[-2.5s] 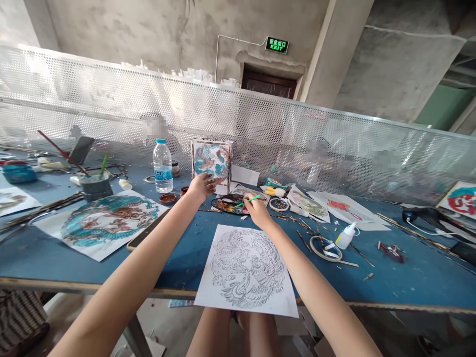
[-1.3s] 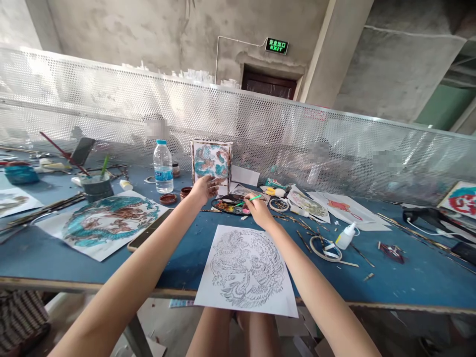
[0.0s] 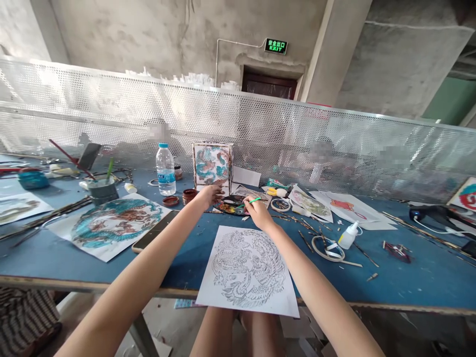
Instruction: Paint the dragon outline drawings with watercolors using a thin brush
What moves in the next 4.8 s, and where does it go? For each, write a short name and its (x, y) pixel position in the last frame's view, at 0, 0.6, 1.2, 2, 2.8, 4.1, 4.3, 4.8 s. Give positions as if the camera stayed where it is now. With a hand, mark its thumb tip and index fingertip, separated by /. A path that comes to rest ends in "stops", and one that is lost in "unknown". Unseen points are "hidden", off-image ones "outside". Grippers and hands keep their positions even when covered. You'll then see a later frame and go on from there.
thin green paintbrush: (251, 202) (253, 199) (258, 196) (249, 211) (243, 217) (245, 213) stops
left hand: (221, 189)/(221, 186) (227, 191)/(225, 189) (214, 174)/(224, 178) (231, 209)/(232, 209) (221, 240)/(229, 233) stops
right hand: (245, 201)/(243, 204) (251, 196)/(249, 200) (260, 193)/(256, 195) (250, 201)/(250, 204) (245, 202)/(247, 209) (246, 201)/(248, 208) (247, 200)/(249, 206) (245, 201)/(245, 210)

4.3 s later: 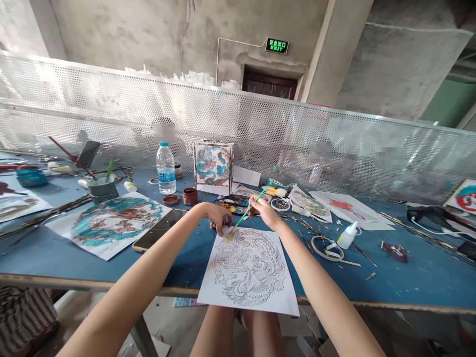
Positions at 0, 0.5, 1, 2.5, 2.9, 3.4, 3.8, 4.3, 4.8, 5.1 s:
thin green paintbrush: (248, 211) (247, 211) (244, 215) (246, 217) (247, 218) (241, 224) stops
right hand: (248, 199)/(250, 206) (246, 200)/(247, 209) (245, 202)/(246, 211) (245, 202)/(247, 213) (244, 204)/(246, 215) (239, 208)/(243, 215) (240, 207)/(244, 214) (238, 208)/(242, 215) stops

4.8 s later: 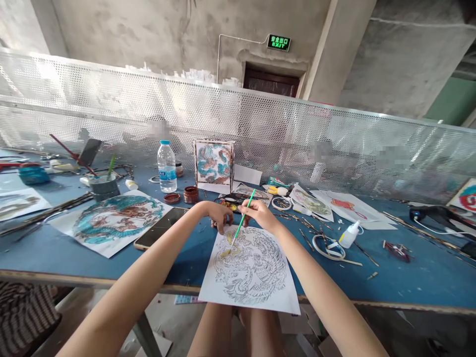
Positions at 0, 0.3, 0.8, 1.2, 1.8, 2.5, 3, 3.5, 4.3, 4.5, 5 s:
thin green paintbrush: (243, 219) (244, 221) (243, 222) (241, 225) (243, 223) (249, 214) (246, 220) (253, 213) (247, 211) stops
right hand: (238, 209)/(242, 214) (238, 209)/(243, 215) (239, 209)/(243, 215) (237, 210)/(242, 216) (239, 209)/(243, 215) (245, 201)/(248, 211) (244, 202)/(247, 212) (249, 198)/(251, 209) (248, 199)/(246, 210) stops

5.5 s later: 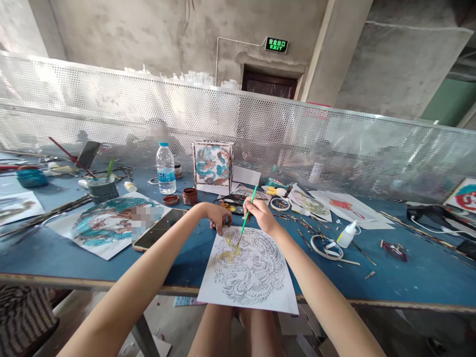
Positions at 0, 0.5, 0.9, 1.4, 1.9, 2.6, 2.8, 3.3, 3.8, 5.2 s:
thin green paintbrush: (247, 215) (243, 212) (243, 212) (247, 209) (238, 218) (241, 215) (236, 220) (241, 216) (236, 219) (235, 224)
right hand: (245, 202)/(245, 213) (240, 204)/(241, 212) (243, 203)/(242, 211) (246, 201)/(246, 208) (238, 207)/(236, 210) (239, 207)/(235, 208) (237, 208)/(233, 208) (238, 207)/(233, 207) (237, 209)/(232, 209) (235, 211)/(230, 214)

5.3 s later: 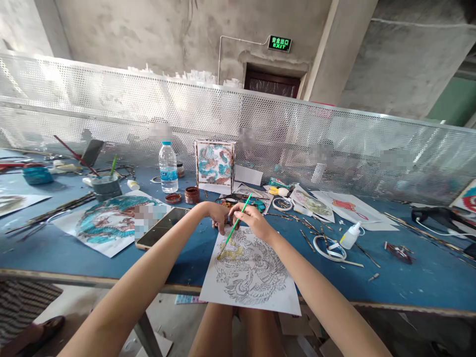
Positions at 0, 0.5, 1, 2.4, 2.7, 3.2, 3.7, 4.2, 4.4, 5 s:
thin green paintbrush: (235, 225) (234, 226) (236, 226) (235, 230) (234, 231) (237, 229) (256, 202) (252, 201) (248, 204) (262, 195)
right hand: (235, 213)/(230, 216) (235, 214)/(231, 218) (235, 213)/(232, 217) (235, 215)/(235, 221) (234, 216)/(236, 222) (235, 215)/(237, 221) (261, 190)/(259, 199) (252, 198)/(248, 202) (246, 203)/(243, 206) (264, 188)/(263, 194)

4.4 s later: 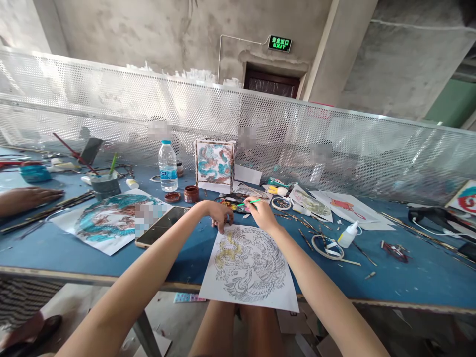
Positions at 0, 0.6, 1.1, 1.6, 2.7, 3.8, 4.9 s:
thin green paintbrush: (247, 203) (261, 194) (239, 221) (238, 220) (249, 216) (239, 222) (239, 222)
dragon outline drawing sheet: (249, 264) (248, 263) (244, 243) stops
left hand: (223, 236)/(231, 227) (222, 237)/(230, 227) (219, 227)/(222, 218) (217, 224)/(222, 219) stops
right hand: (245, 202)/(243, 206) (263, 187)/(262, 194) (239, 206)/(239, 217) (239, 207)/(238, 219) (245, 204)/(247, 217) (238, 210)/(238, 223) (239, 210)/(239, 221)

